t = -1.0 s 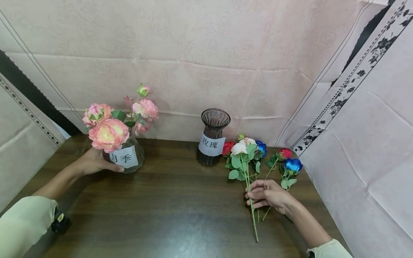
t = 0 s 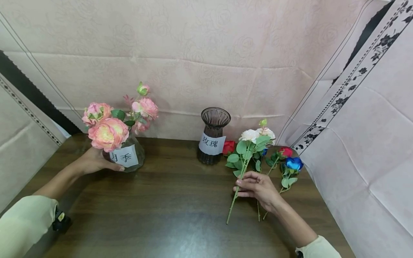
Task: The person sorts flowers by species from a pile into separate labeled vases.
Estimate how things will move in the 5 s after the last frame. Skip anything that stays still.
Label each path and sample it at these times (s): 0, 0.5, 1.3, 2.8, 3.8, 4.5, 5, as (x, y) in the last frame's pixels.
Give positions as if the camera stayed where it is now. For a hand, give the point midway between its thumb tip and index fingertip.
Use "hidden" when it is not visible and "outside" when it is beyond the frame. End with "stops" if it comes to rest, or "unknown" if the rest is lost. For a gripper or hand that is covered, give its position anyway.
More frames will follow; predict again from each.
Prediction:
cream-white flower sprig: (249, 153) (250, 148) (252, 142) (219, 125) (197, 113) (171, 112) (153, 110)
right hand: (237, 181) (229, 170) (216, 154) (177, 132) (152, 122) (129, 126) (125, 131)

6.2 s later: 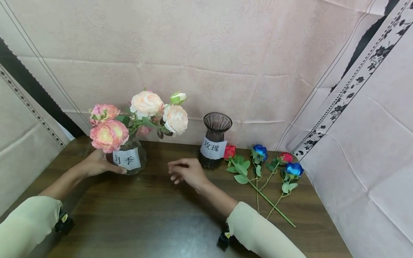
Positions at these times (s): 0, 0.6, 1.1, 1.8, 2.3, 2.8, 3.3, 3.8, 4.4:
left hand: (123, 155) (122, 154) (123, 154) (123, 154) (123, 155) (110, 159) (120, 191) (163, 183) (186, 163)
right hand: (167, 166) (193, 170) (216, 167) (237, 167) (251, 168) (260, 169) (262, 172) (262, 175) (261, 181)

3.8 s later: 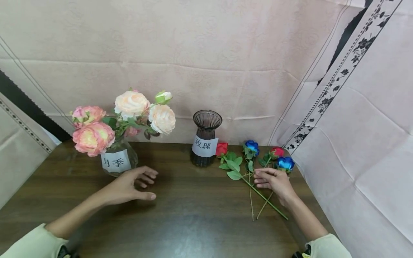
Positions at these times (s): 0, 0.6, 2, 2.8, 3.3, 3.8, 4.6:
large red rose: (234, 168) (234, 168) (237, 168) (231, 158) (230, 155) (236, 143) (268, 130)
left hand: (154, 184) (178, 163) (199, 147) (202, 145) (202, 144) (202, 148) (201, 148)
right hand: (254, 171) (253, 177) (253, 192) (241, 177) (239, 172) (243, 168) (248, 151)

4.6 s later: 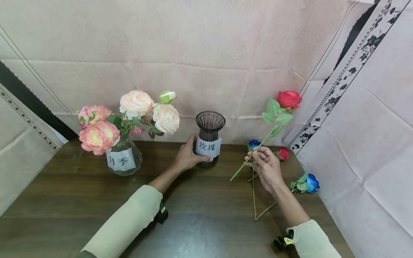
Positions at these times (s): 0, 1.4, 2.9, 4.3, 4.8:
large red rose: (273, 130) (300, 122) (254, 98) (240, 112) (240, 112)
right hand: (252, 151) (264, 120) (224, 116) (250, 152) (260, 163)

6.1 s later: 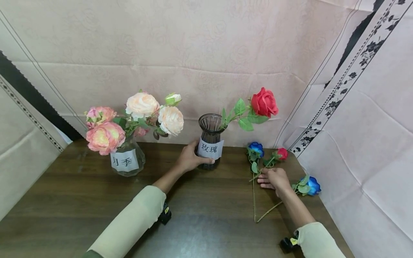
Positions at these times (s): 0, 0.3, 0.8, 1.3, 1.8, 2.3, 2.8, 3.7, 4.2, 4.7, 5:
small red rose: (272, 161) (267, 156) (277, 146) (287, 137) (288, 124) (282, 114) (267, 104) (246, 107) (253, 109) stops
right hand: (260, 171) (261, 169) (264, 160) (267, 149) (263, 134) (252, 120) (238, 115) (223, 125) (229, 131) (241, 142) (248, 146)

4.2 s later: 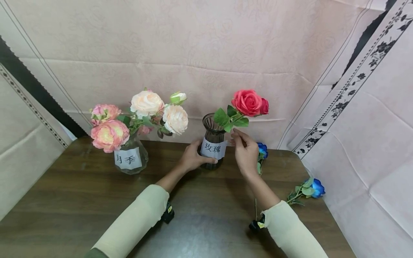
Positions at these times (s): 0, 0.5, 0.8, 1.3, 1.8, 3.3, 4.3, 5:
blue rose: (305, 191) (305, 191) (305, 191) (305, 191) (305, 191) (283, 172) (277, 167) (274, 165)
right hand: (233, 131) (245, 142) (252, 147) (259, 157) (265, 169) (268, 193) (274, 193) (275, 188)

